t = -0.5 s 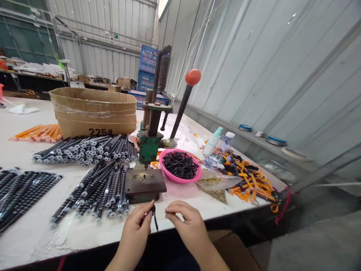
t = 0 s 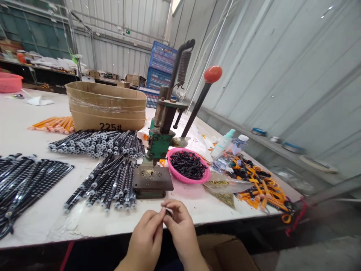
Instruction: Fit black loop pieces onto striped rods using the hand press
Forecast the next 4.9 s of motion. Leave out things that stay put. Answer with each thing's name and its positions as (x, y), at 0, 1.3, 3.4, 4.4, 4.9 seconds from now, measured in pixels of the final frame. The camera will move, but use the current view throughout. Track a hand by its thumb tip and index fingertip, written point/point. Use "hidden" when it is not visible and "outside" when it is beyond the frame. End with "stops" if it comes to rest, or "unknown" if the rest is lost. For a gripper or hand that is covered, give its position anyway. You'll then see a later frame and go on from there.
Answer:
black striped rod: hidden (122, 177) hidden (20, 191) hidden
black loop piece: (168, 212) (158, 173) hidden hidden hidden
left hand: (160, 223)/(169, 211) (143, 174)/(150, 172) (82, 180)/(86, 182) (21, 199)/(26, 183) (41, 185)/(54, 179)
right hand: (162, 217)/(166, 214) (179, 133)/(181, 116) unknown

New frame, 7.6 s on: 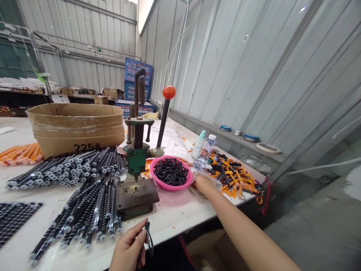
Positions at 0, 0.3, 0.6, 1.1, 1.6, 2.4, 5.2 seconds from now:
black loop piece: (149, 240) (149, 242) (148, 242) (149, 238) (151, 234) (140, 185) hidden
left hand: (147, 228)/(148, 219) (146, 229)/(148, 221) (146, 228)/(148, 221) (147, 228)/(148, 219) (147, 230)/(151, 216) (131, 189)/(136, 188) (108, 184)/(104, 188)

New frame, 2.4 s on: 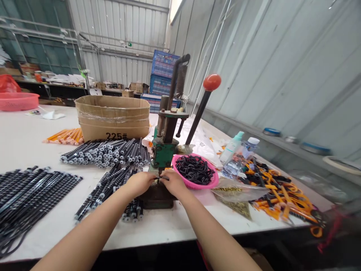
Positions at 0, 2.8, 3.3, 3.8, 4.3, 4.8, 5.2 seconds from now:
black striped rod: hidden (120, 195) (128, 203) (162, 237) (161, 248) (157, 242) (158, 227)
black loop piece: hidden hidden hidden (185, 179) (184, 225) (175, 223) (174, 222)
left hand: (154, 179)/(158, 179) (132, 170)/(128, 173) (135, 170)/(135, 175) (172, 208)/(169, 213) (174, 214)/(171, 208) (166, 216)/(165, 214) (166, 215)/(165, 211)

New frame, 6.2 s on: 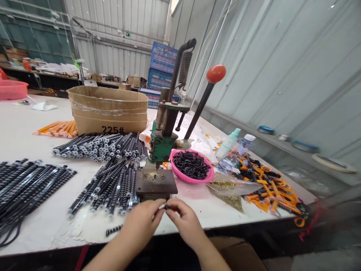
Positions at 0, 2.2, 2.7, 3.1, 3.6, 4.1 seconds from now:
black striped rod: (130, 224) (124, 182) hidden hidden hidden hidden
black loop piece: (169, 208) (162, 176) hidden hidden hidden hidden
black striped rod: hidden hidden hidden (110, 189) (127, 201) (152, 235)
left hand: (162, 211)/(167, 205) (141, 179)/(151, 177) unknown

